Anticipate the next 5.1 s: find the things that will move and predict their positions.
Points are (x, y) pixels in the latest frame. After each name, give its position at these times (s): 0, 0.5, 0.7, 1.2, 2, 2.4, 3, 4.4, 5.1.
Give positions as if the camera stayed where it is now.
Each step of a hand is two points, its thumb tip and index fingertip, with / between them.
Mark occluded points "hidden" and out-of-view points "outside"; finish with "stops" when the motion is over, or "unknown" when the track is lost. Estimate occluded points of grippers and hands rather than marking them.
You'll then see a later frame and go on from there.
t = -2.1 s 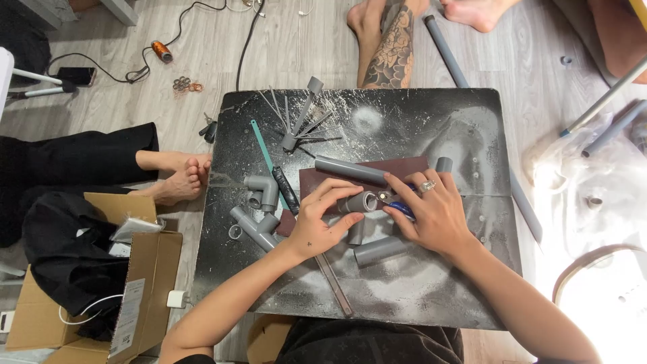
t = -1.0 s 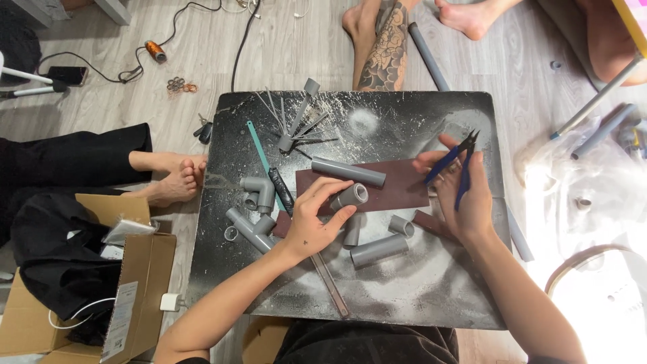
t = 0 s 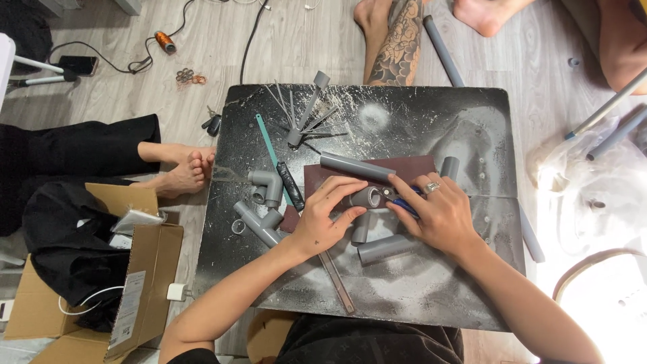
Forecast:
gray PVC pipe piece with coupling: (364, 198) (361, 200) (359, 202) (367, 196) (366, 197) (363, 193) (353, 201) (348, 204) (352, 198)
left hand: (365, 204)/(368, 182) (368, 206)/(367, 184) (370, 208)/(363, 186) (370, 202)/(371, 180) (367, 201)/(372, 179) (363, 199)/(366, 176) (354, 214)/(355, 187) stops

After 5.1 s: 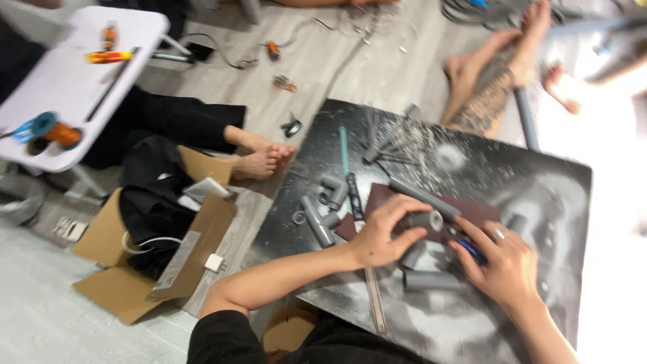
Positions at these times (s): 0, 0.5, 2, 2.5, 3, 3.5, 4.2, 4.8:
gray PVC pipe piece with coupling: (425, 220) (442, 223) stops
blue-handled flush cutters: (466, 246) (482, 242) stops
left hand: (422, 232)/(427, 210) (440, 229)/(449, 211) (442, 233)/(440, 210) (445, 237)/(445, 216) (441, 234)/(442, 214) stops
right hand: (458, 242)/(460, 218) (464, 236)/(474, 211) stops

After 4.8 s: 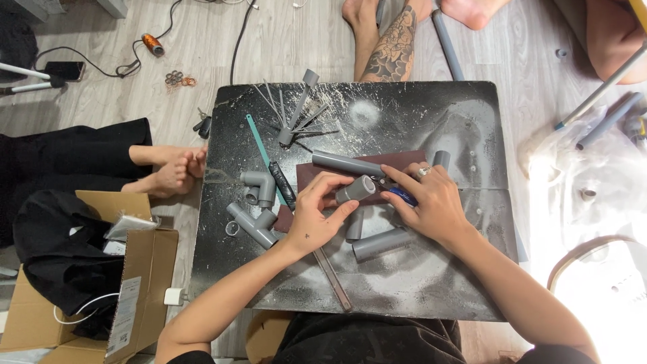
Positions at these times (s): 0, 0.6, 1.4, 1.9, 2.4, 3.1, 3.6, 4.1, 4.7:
gray PVC pipe piece with coupling: (356, 190) (352, 188) (355, 192) (356, 190) (352, 188) (353, 192) (351, 188) (337, 186) (329, 196)
blue-handled flush cutters: (398, 192) (485, 140) (392, 193) (393, 191) (399, 189) (389, 193) (395, 186) (392, 179) (377, 199)
left hand: (358, 201)/(353, 181) (355, 198)/(349, 179) (352, 198)/(354, 176) (357, 199)/(356, 173) (355, 198)/(353, 172) (354, 199)/(356, 173) (354, 198)/(354, 171) (342, 195)/(342, 164) (338, 205)/(340, 179)
right hand: (382, 189)/(385, 170) (489, 133)/(470, 119) (376, 191)/(378, 165) (386, 190)/(384, 168) (387, 188)/(389, 169) (380, 191)/(381, 172) (382, 184)/(383, 165) (380, 192)/(368, 177) (373, 206)/(362, 179)

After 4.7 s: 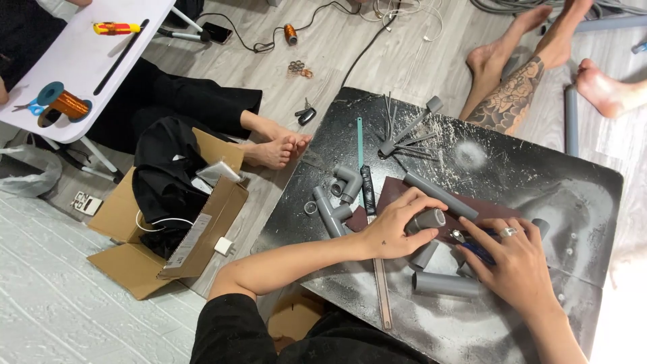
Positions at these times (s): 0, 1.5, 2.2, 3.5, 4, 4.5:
gray PVC pipe piece with coupling: (427, 220) (433, 215) (435, 223) (441, 226) stops
blue-handled flush cutters: (471, 245) (470, 246) (505, 244) (477, 244) stops
left hand: (432, 233)/(445, 210) (438, 230)/(441, 203) (447, 244)/(448, 209) (454, 233)/(456, 214) stops
right hand: (462, 249)/(463, 219) (469, 256)/(477, 247) (490, 240)/(503, 225) (465, 240)/(483, 218) (470, 240)/(484, 217) (471, 239)/(479, 217)

